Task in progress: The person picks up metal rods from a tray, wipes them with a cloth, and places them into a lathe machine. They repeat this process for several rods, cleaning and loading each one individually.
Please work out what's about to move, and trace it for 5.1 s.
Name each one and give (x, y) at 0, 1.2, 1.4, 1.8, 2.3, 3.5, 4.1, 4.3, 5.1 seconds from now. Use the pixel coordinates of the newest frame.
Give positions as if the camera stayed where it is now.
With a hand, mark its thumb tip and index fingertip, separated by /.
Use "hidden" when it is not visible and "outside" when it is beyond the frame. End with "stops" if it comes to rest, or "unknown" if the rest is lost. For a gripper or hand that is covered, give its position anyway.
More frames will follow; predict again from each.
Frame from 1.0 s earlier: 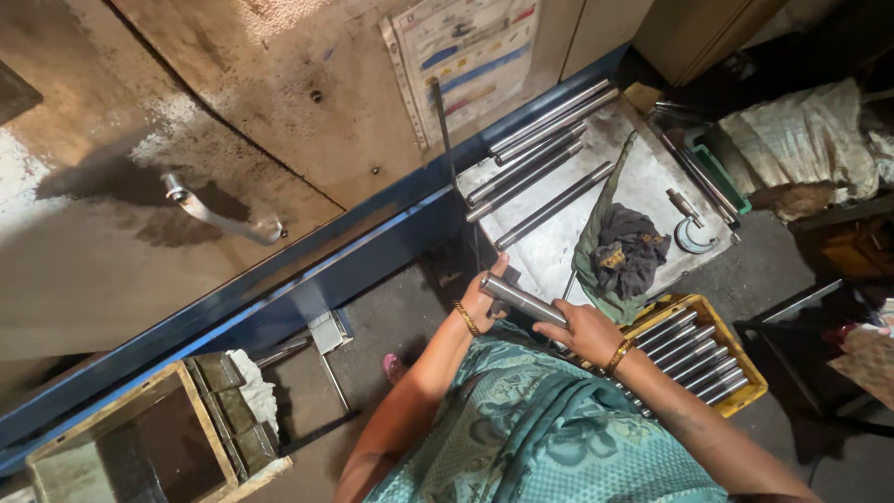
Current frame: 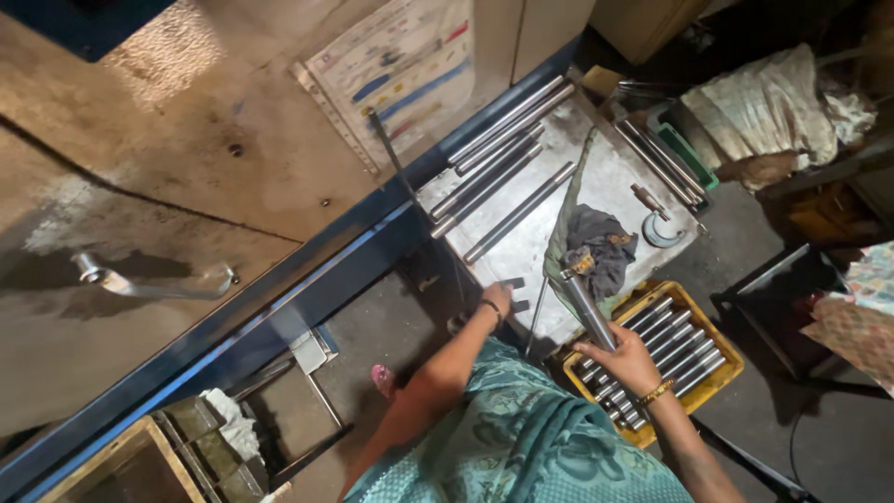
shiny steel rod: (588, 310) (355, 440) (288, 486) outside outside (152, 482) stops
dark U-shaped snap gauge: (513, 295) hidden hidden hidden hidden hidden (542, 294) stops
cream sliding lathe door with grid window and handle: (63, 279) (63, 279) (63, 279) (63, 279) (63, 279) (63, 279) (63, 279) (63, 279) outside
left hand: (515, 281)/(507, 287) (341, 492)/(333, 486) outside outside (177, 486)/(202, 486) outside outside outside (169, 279)/(153, 281)
right hand: (577, 349)/(587, 339) (350, 482)/(329, 461) (283, 488)/(256, 473) (310, 434)/(299, 419) (334, 409)/(326, 392) (331, 419)/(328, 399) (349, 398)/(344, 376) (355, 387)/(351, 361) (479, 289)/(486, 280)

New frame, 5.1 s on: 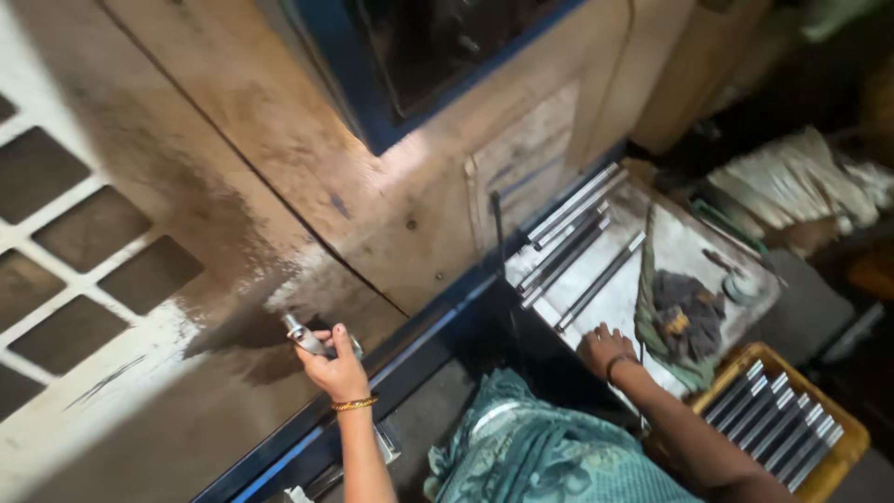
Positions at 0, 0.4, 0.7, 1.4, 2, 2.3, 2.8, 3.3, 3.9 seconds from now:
cream sliding lathe door with grid window and handle: (91, 328) (76, 374) (77, 355) (44, 388) (56, 383) (58, 385) (56, 389) (56, 382) (57, 373)
left hand: (333, 326)/(317, 329) (349, 333)/(340, 342) (332, 334)/(324, 344) (310, 354)/(304, 359) (314, 352)/(309, 354) stops
right hand: (584, 349)/(588, 341) (609, 354)/(609, 338) (613, 352)/(615, 339) (620, 350)/(620, 344) (620, 359)/(620, 346) (622, 354)/(621, 345) (622, 356)/(620, 346) (614, 356)/(617, 349) (572, 341)/(570, 318)

